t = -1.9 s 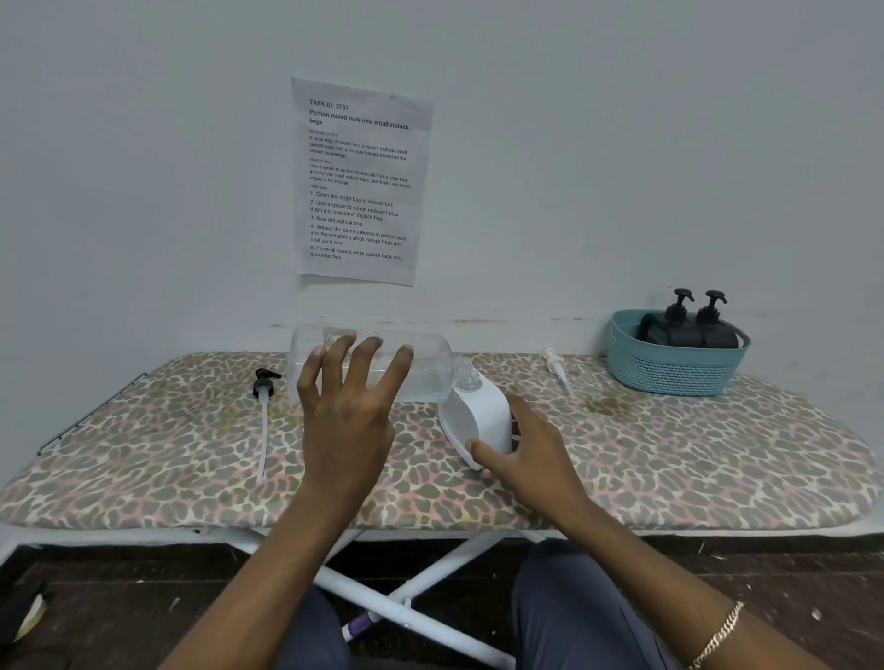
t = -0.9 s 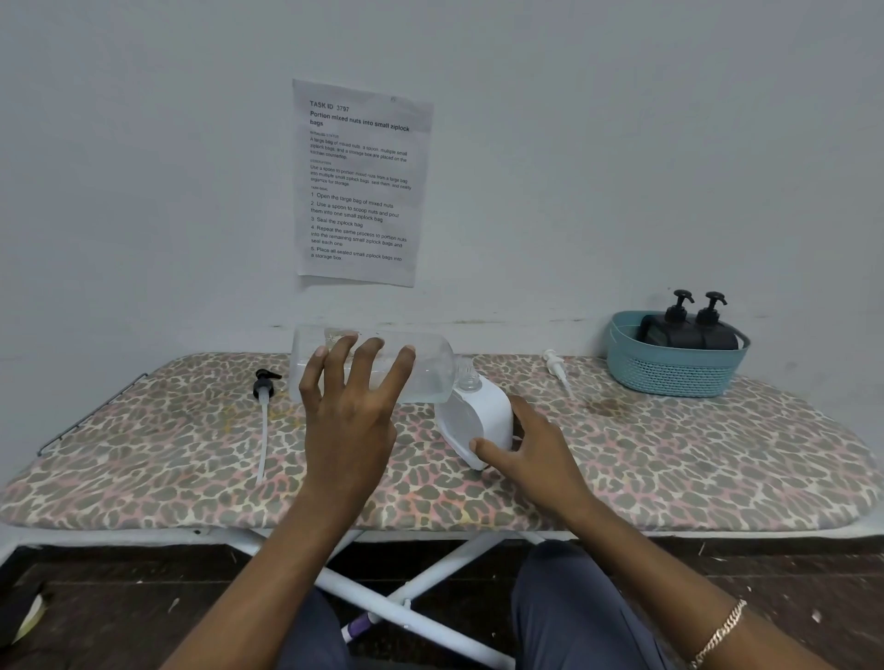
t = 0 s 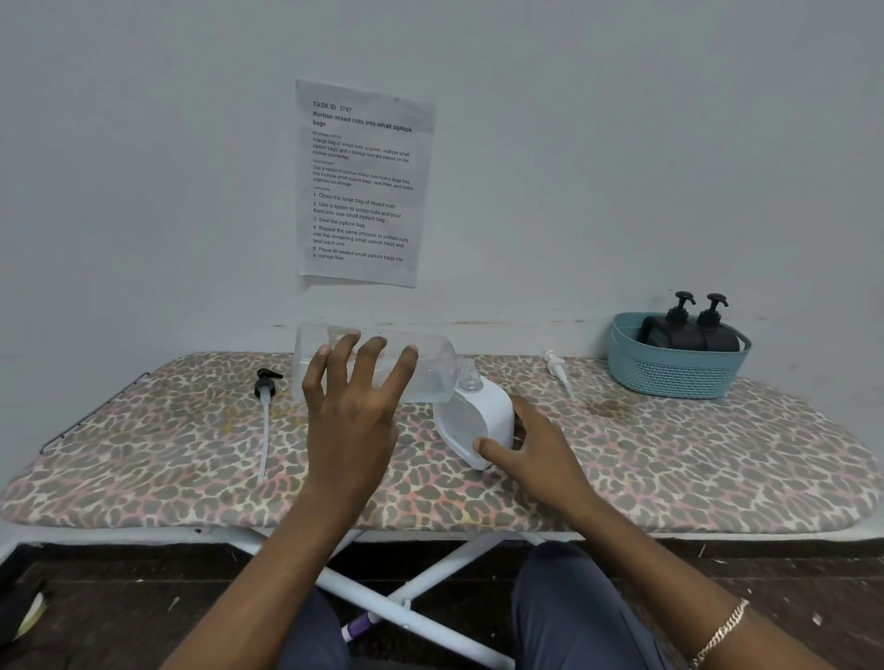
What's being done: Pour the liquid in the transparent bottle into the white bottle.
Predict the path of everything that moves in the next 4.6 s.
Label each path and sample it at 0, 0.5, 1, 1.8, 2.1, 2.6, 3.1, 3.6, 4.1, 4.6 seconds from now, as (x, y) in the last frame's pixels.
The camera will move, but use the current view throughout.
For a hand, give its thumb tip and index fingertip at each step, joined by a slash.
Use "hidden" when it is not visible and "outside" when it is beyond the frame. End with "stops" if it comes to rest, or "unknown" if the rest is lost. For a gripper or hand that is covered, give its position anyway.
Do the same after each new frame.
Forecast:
transparent plastic bottle: (383, 365) (384, 365) (384, 363) (390, 354) (391, 353) (392, 348) (397, 339) (403, 331) (413, 323) (423, 314)
left hand: (347, 410)/(391, 353) (350, 410)/(393, 353) (348, 409)/(394, 352) (350, 391)/(400, 342) (352, 387)/(400, 342) (350, 383)/(402, 339) (358, 364)/(410, 332) (364, 352)/(419, 326) (391, 330)/(430, 320) (404, 320)/(444, 313)

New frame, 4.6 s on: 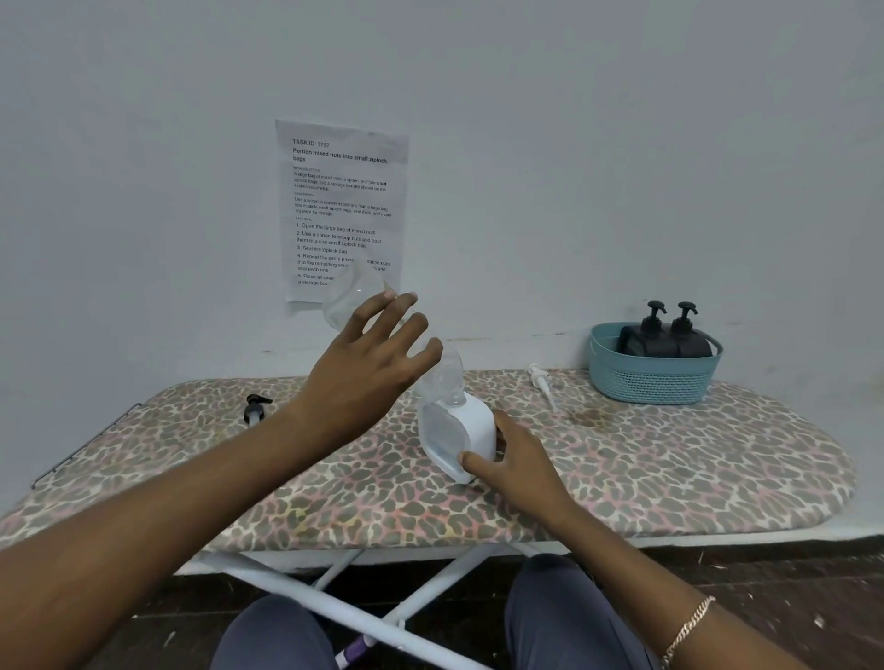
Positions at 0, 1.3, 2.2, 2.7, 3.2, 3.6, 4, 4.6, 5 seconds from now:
transparent plastic bottle: (396, 336) (420, 321) (428, 317) (413, 324) (388, 345) (377, 362) (368, 380) (357, 380) (355, 392)
left hand: (378, 343)/(418, 334) (415, 324)/(440, 331) (427, 322)/(446, 330) (398, 328)/(430, 329) (345, 370)/(402, 345) (338, 398)/(389, 351) (346, 413)/(370, 359) (376, 405)/(339, 377) (388, 410)/(334, 392)

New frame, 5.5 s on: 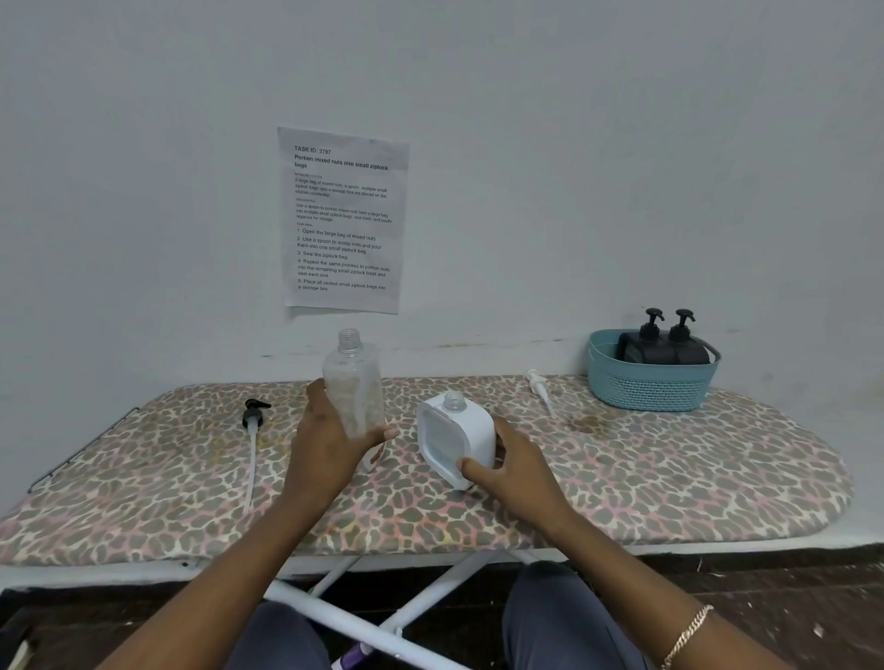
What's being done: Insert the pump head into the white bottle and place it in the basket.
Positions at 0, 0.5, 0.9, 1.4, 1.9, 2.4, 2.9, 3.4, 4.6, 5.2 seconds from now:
white pump head: (539, 384) (539, 384) (539, 384) (539, 384) (528, 378) (519, 372) (469, 278) (457, 338) (457, 389) (458, 388)
left hand: (397, 432)/(336, 386) (442, 425)/(399, 388) (484, 446)/(440, 411) (476, 456)/(435, 417) (460, 456)/(431, 419) (452, 458)/(436, 421) (462, 451)/(438, 414) stops
right hand: (461, 459)/(472, 414) (458, 459)/(472, 417) (463, 472)/(466, 443) (489, 468)/(466, 438) (524, 377)/(542, 375) (517, 383)/(531, 380) (470, 286)/(467, 287) (461, 344)/(454, 336) (460, 406)/(453, 389) (459, 403)/(456, 389)

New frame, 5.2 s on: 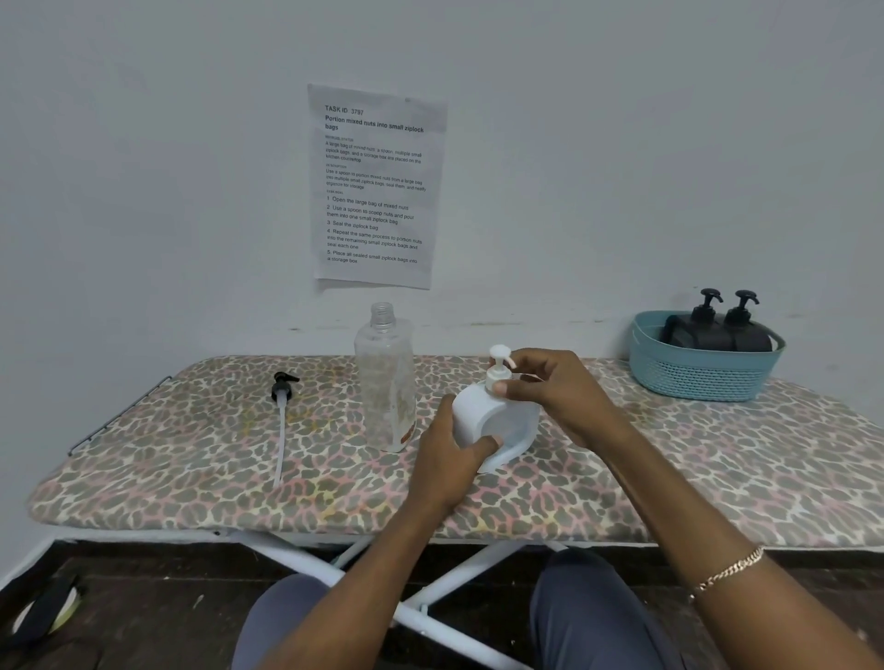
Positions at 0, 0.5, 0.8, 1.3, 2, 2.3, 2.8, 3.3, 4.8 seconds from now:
white dispenser bottle: (496, 426) (497, 425) (496, 425) (496, 425) (497, 425) (497, 426) (496, 425) (494, 425) (521, 419)
white pump head: (499, 369) (499, 368) (498, 369) (499, 370) (498, 370) (498, 370) (499, 371) (498, 369) (523, 367)
left hand: (501, 435)/(476, 396) (501, 436)/(478, 398) (499, 438)/(477, 399) (500, 437)/(478, 398) (499, 437)/(476, 396) (500, 436)/(478, 398) (499, 438)/(475, 396) (499, 436)/(476, 395) (523, 449)/(503, 405)
right hand: (497, 385)/(494, 370) (497, 385)/(500, 368) (498, 387)/(488, 365) (495, 386)/(492, 362) (495, 386)/(487, 356) (494, 393)/(498, 367) (500, 385)/(490, 366) (493, 390)/(498, 372) (495, 412)/(515, 395)

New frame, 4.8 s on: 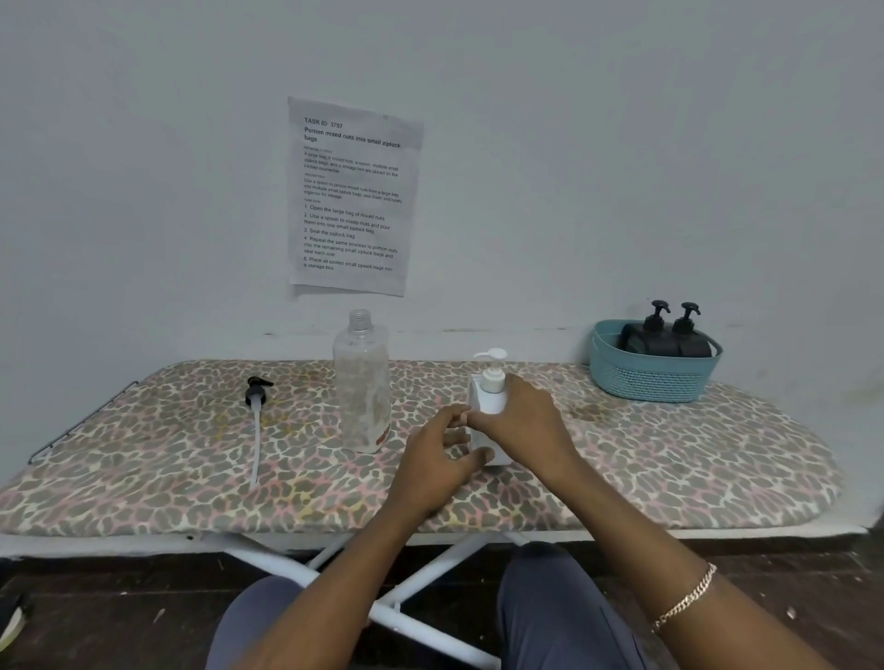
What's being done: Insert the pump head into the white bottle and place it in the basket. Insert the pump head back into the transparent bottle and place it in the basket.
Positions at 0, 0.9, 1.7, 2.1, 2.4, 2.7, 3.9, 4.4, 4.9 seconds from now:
white dispenser bottle: (490, 419) (620, 267) (630, 327) (627, 336) (627, 336) (627, 337) (623, 339) (623, 339) hidden
white pump head: (493, 372) (626, 217) (634, 295) (629, 307) (633, 312) (631, 311) (620, 317) (620, 317) hidden
left hand: (492, 447)/(474, 407) (618, 292)/(599, 256) (622, 347)/(617, 330) (621, 343)/(617, 341) (618, 347)/(619, 348) (615, 354)/(606, 337) (353, 428)/(350, 412) (258, 444)/(236, 457) (265, 444)/(238, 449)
right hand: (467, 413)/(485, 398) (606, 255)/(625, 244) (622, 328)/(640, 318) (619, 339)/(630, 338) (624, 337)/(629, 356) (626, 343)/(630, 348) (367, 396)/(373, 384) (245, 384)/(257, 387) (250, 399)/(257, 385)

